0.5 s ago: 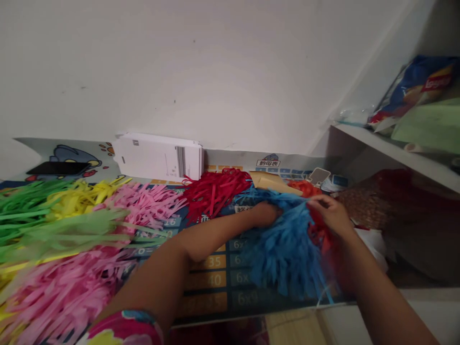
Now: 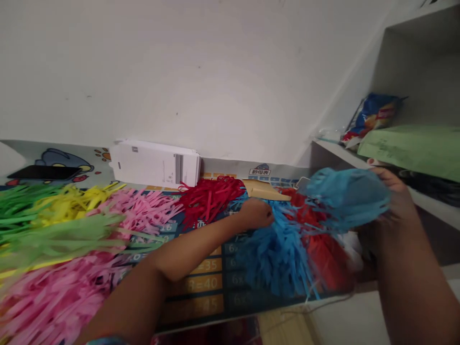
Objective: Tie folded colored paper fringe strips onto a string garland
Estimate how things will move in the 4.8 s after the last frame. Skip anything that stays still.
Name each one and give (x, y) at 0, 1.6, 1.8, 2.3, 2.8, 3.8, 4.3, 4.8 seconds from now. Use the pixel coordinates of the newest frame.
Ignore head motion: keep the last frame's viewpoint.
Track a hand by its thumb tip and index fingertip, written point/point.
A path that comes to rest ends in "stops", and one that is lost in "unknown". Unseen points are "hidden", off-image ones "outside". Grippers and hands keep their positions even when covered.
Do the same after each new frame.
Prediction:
blue paper fringe strip: (346, 196) (212, 281) (211, 283) (213, 273) (214, 273) (221, 271) (218, 268) (216, 267)
left hand: (271, 213)/(268, 214) (201, 298)/(209, 282) (197, 302)/(203, 292) (197, 270)/(197, 273) (199, 266)/(196, 273) (203, 281)/(207, 276) (199, 277)/(202, 281) (200, 263)/(197, 270)
right hand: (353, 176)/(355, 179) (245, 335)/(234, 314) (220, 304)/(211, 303) (227, 265)/(231, 272) (229, 263)/(234, 272) (235, 275)/(233, 278) (233, 273)/(230, 276) (231, 262)/(236, 269)

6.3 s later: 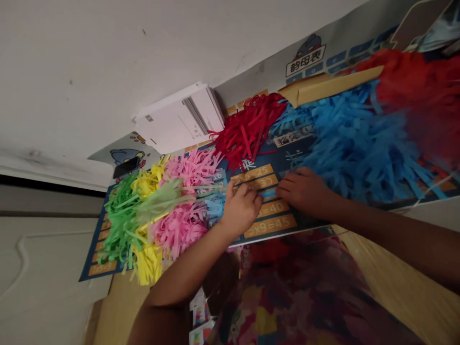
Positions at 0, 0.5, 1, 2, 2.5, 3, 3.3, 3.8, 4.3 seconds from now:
blue paper fringe strip: (269, 194) (272, 198) (273, 198) (269, 199) (271, 202) (273, 198) (272, 200) (271, 227) (258, 234)
left hand: (261, 198)/(259, 201) (256, 205)/(254, 206) (254, 200)/(252, 204) (261, 203)/(262, 204) (257, 208)/(255, 210) (259, 206)/(262, 203) (270, 205)/(268, 205) (264, 226)/(268, 224) (262, 227)/(266, 223)
right hand: (282, 191)/(281, 194) (292, 193)/(294, 196) (290, 188)/(295, 192) (280, 197)/(277, 199) (290, 194)/(290, 198) (286, 193)/(281, 195) (277, 198)/(281, 202) (268, 227)/(275, 229) (257, 224)/(268, 221)

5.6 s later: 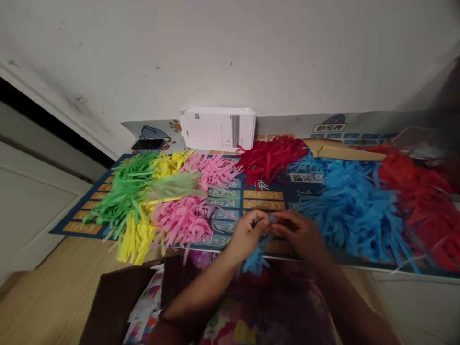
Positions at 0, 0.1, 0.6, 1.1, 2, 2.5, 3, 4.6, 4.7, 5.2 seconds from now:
blue paper fringe strip: (257, 251) (258, 252) (266, 235) (268, 233) (276, 237) (284, 236) (282, 239) (268, 251) (273, 250) (257, 253)
white garland string: (407, 263) (407, 263) (407, 263) (407, 263) (407, 263) (407, 263) (407, 263) (446, 210) (403, 213) (271, 224)
left hand: (270, 218)/(269, 224) (271, 220)/(271, 226) (274, 225)/(277, 226) (279, 232)/(281, 228) (283, 236)/(284, 232) (285, 233)/(289, 234) (284, 232)/(290, 234) (289, 227)/(280, 231) (284, 222)/(275, 219) (265, 221)/(259, 219)
right hand: (271, 225)/(270, 220) (275, 224)/(275, 222) (281, 227)/(282, 225) (285, 233)/(284, 230) (293, 234)/(293, 236) (292, 233)/(290, 233) (291, 233)/(289, 233) (456, 159)/(435, 171) (361, 197)/(360, 202) (278, 229)/(282, 229)

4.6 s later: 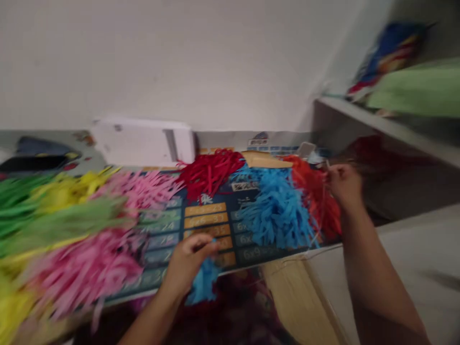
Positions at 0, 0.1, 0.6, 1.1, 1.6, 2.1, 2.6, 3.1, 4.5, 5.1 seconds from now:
blue paper fringe strip: (204, 278) (213, 274) (203, 282) (203, 284) (214, 262) hidden hidden hidden hidden hidden
white garland string: (324, 199) (304, 207) (211, 243) (215, 244) (226, 257) hidden hidden hidden hidden hidden
red paper fringe strip: hidden hidden hidden hidden hidden hidden hidden (220, 163) (210, 167) (208, 168)
left hand: (224, 243)/(217, 250) (216, 241)/(213, 238) (197, 245)/(196, 242) (202, 245)/(200, 243) (218, 258)/(216, 258) unknown
right hand: (318, 167)/(313, 175) (274, 201)/(276, 205) (213, 249)/(219, 247) (214, 248)/(218, 246) (223, 242)/(224, 249) unknown

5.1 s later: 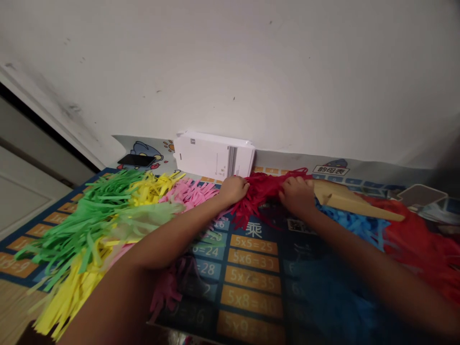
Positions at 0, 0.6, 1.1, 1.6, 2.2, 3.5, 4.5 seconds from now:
red paper fringe strip: (264, 190) (289, 179) (290, 174) (244, 246) (253, 292) (254, 290) (254, 287)
left hand: (249, 183)/(245, 188) (277, 179)/(277, 167) (306, 202)/(308, 192) (216, 287)/(222, 277) (242, 324)/(250, 300) (233, 311)/(239, 308) (238, 270)/(235, 269)
right hand: (281, 189)/(285, 190) (305, 166)/(305, 166) (309, 152)/(305, 153) (272, 273)/(263, 271) (260, 320)/(263, 294) (278, 307)/(271, 307) (272, 282)/(275, 295)

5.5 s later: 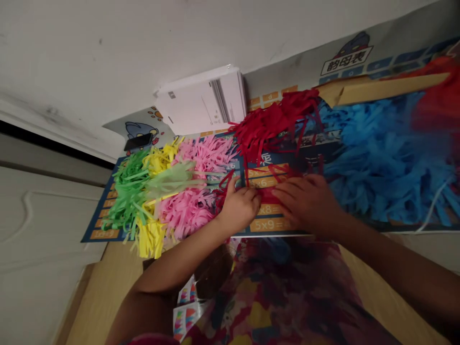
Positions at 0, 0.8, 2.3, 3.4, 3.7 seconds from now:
left hand: (260, 200)/(260, 199) (252, 203)/(257, 203) (255, 196)/(248, 204) (256, 202)/(259, 203) (255, 198)/(254, 201)
right hand: (279, 199)/(274, 195) (305, 196)/(297, 198) (291, 194)/(298, 199) (293, 195)/(292, 199) (290, 192)/(294, 195)

